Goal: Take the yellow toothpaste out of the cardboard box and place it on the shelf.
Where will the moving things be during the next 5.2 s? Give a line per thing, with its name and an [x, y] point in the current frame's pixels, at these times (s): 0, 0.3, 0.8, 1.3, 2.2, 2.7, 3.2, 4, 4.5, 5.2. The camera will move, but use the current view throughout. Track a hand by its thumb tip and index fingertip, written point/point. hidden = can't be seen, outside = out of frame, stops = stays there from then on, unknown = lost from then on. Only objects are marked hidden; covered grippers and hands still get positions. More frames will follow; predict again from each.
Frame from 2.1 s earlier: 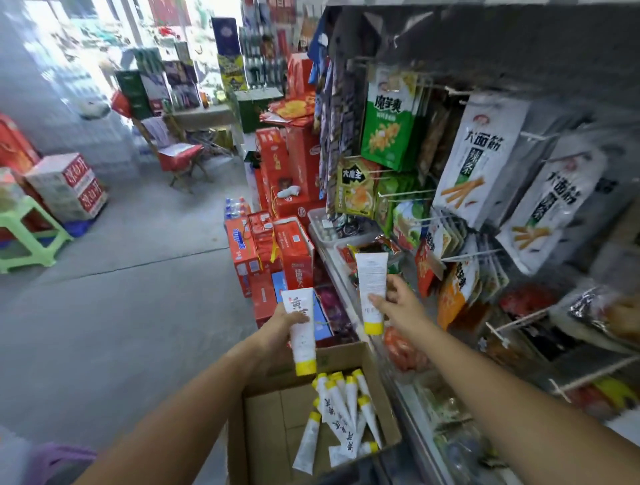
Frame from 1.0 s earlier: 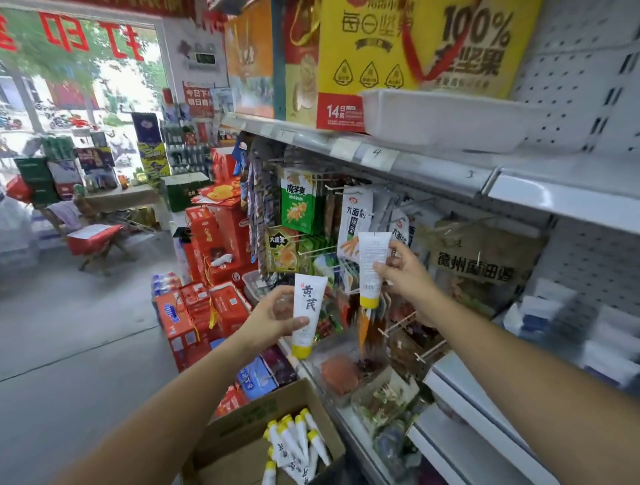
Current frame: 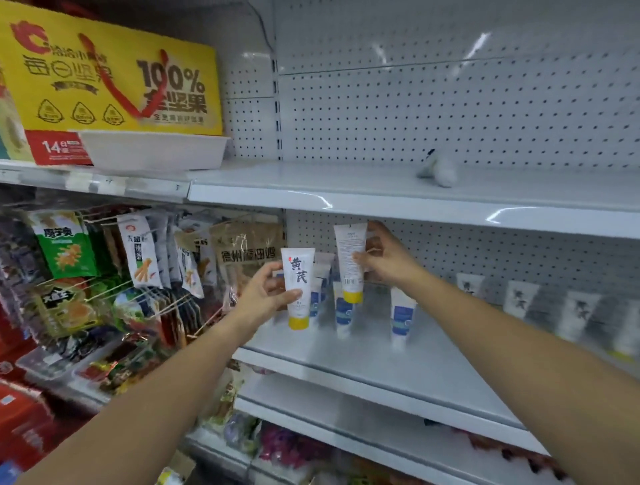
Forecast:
white toothpaste tube with yellow cap: [298, 287] [377, 296] [497, 314] [502, 306] [489, 316] [476, 316] [476, 316] [474, 316] [475, 316] [507, 309]
white toothpaste tube with yellow cap: [351, 262] [441, 277] [598, 310] [594, 307] [582, 296] [572, 295] [563, 294] [568, 298] [576, 298] [588, 291]
left hand: [299, 296]/[291, 272] [374, 302]/[363, 275] [486, 320]/[473, 290] [495, 313]/[480, 286] [483, 324]/[472, 302] [473, 323]/[460, 300] [472, 323]/[461, 301] [469, 327]/[458, 305] [472, 332]/[451, 301] [553, 312]/[532, 287]
right hand: [353, 255]/[357, 233] [436, 267]/[439, 241] [575, 295]/[579, 267] [583, 298]/[585, 274] [567, 293]/[569, 272] [560, 294]/[561, 274] [552, 293]/[553, 274] [559, 296]/[560, 277] [565, 297]/[566, 277] [571, 287]/[573, 266]

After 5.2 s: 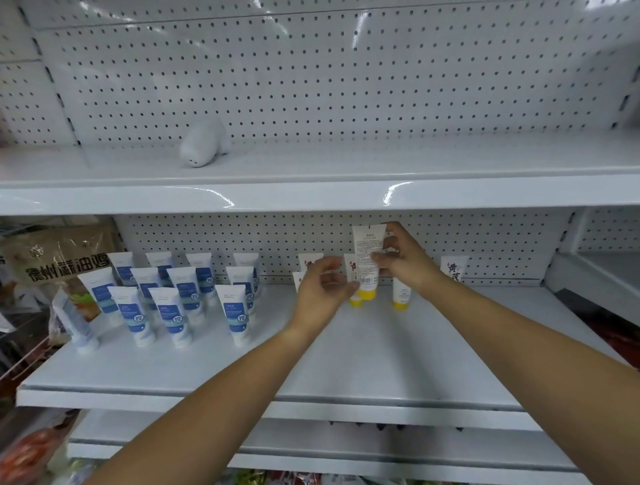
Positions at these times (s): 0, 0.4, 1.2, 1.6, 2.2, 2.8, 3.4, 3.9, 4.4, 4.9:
white toothpaste tube with yellow cap: [368, 261] [370, 270] [361, 288] [356, 294] [357, 295] [365, 299] [365, 299] hidden hidden hidden
left hand: [355, 285]/[341, 262] [373, 300]/[354, 273] [366, 319]/[353, 298] [360, 322]/[350, 302] [361, 324]/[350, 303] [346, 310]/[332, 299] [88, 398]/[63, 385] outside outside outside
right hand: [372, 256]/[373, 235] [373, 265]/[374, 245] [365, 286]/[365, 269] [362, 292]/[362, 274] [362, 296]/[364, 278] [374, 279]/[374, 267] [185, 334]/[189, 313] outside outside outside

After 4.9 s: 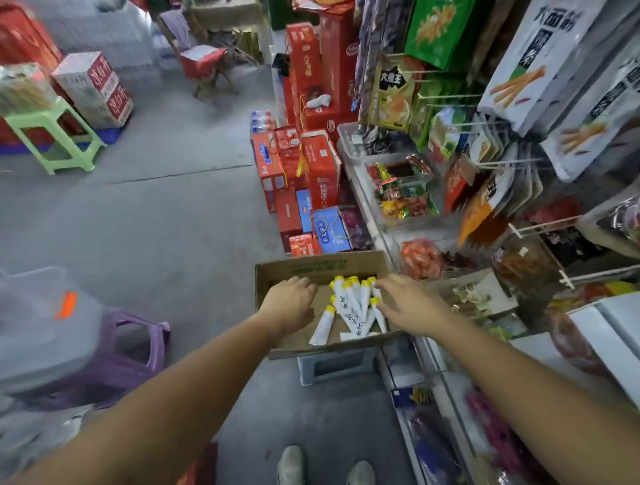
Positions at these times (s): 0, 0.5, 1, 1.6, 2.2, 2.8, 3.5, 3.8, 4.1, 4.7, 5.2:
white toothpaste tube with yellow cap: [323, 326] [323, 326] [323, 326] [323, 327] [318, 316] [312, 274] [371, 205] [437, 164] [531, 136] outside hidden
white toothpaste tube with yellow cap: hidden hidden hidden [350, 331] [349, 331] [365, 272] [447, 192] [537, 154] outside outside hidden
left hand: [311, 306]/[313, 288] [293, 336]/[306, 330] [307, 339]/[316, 333] [322, 324]/[328, 330] [312, 323]/[319, 311] [312, 279]/[314, 265] [367, 215]/[376, 190] [432, 177]/[447, 139] [519, 152]/[554, 95] outside unknown
right hand: [377, 303]/[375, 282] [362, 314]/[357, 307] [362, 327]/[355, 323] [368, 333]/[364, 335] [353, 335]/[340, 316] [357, 264]/[363, 255] [447, 169]/[459, 159] [551, 115]/[576, 103] outside unknown

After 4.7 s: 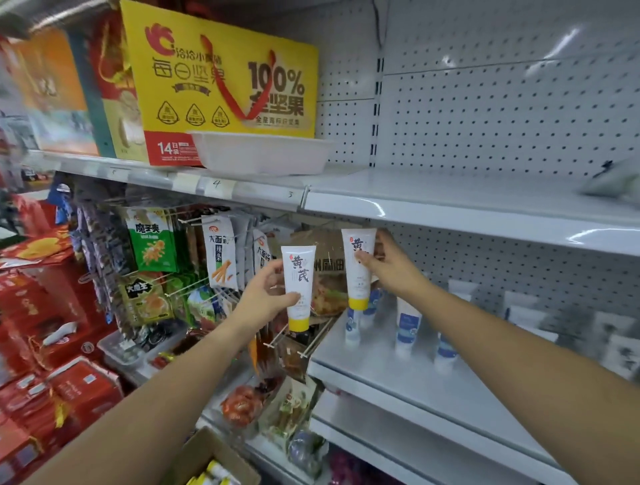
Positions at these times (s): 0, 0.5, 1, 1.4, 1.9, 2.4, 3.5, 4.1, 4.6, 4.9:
white toothpaste tube with yellow cap: [298, 287] [417, 297] [569, 332] outside outside outside outside outside outside outside
white toothpaste tube with yellow cap: [359, 268] [508, 289] outside outside outside outside outside outside outside outside
left hand: [300, 297]/[297, 264] [419, 313]/[417, 275] [576, 351]/[567, 307] outside outside outside outside outside outside outside
right hand: [357, 252]/[363, 237] [507, 266]/[513, 247] outside outside outside outside outside outside outside outside

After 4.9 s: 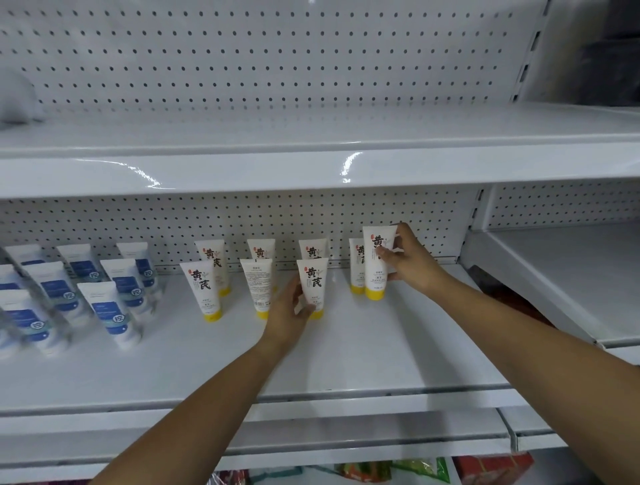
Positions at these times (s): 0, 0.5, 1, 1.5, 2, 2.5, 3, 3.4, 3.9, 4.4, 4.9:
white toothpaste tube with yellow cap: [377, 262] [388, 264] [388, 268] [376, 280] [373, 283] [372, 282] [375, 287] [375, 287] [375, 287] hidden hidden
left hand: [312, 310]/[311, 277] [362, 316]/[347, 293] [384, 297]/[371, 274] [373, 308]/[362, 288] [370, 310]/[360, 289] [369, 312]/[360, 290] [372, 317]/[352, 290] [317, 318]/[307, 307] [120, 376]/[104, 359] outside outside
right hand: [378, 248]/[384, 239] [384, 248]/[389, 237] [381, 255]/[386, 246] [373, 270]/[377, 261] [370, 275]/[374, 263] [370, 277]/[373, 265] [391, 281]/[391, 265] [379, 265]/[378, 255] [256, 276]/[254, 258] outside outside

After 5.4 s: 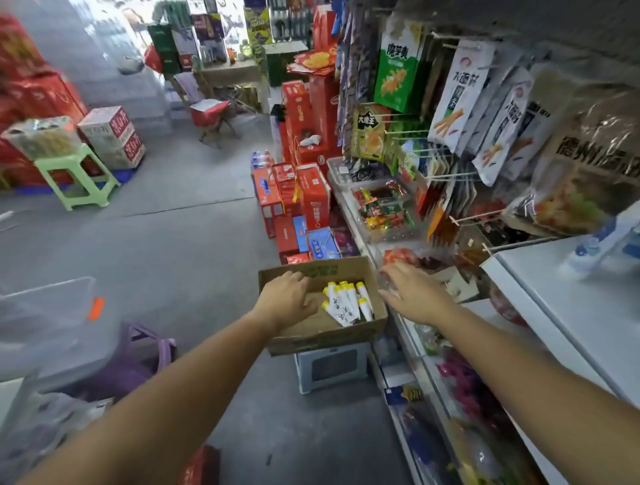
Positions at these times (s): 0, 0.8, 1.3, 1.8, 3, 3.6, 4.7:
white toothpaste tube with yellow cap: [334, 299] [334, 299] [334, 299] [334, 299] [319, 289] [310, 262] [322, 232]
white toothpaste tube with yellow cap: hidden [352, 298] [352, 298] hidden [347, 290] [344, 266] [370, 189]
left hand: [316, 298]/[306, 285] [295, 285]/[301, 281] [311, 301]/[318, 296] [316, 308]/[321, 300] [318, 291]/[317, 288] [308, 252]/[308, 256] [321, 236]/[325, 224]
right hand: [379, 288]/[381, 267] [340, 276]/[341, 266] [343, 293]/[343, 285] [342, 297]/[339, 285] [342, 293]/[345, 286] [349, 261]/[350, 258] [362, 193]/[368, 183]

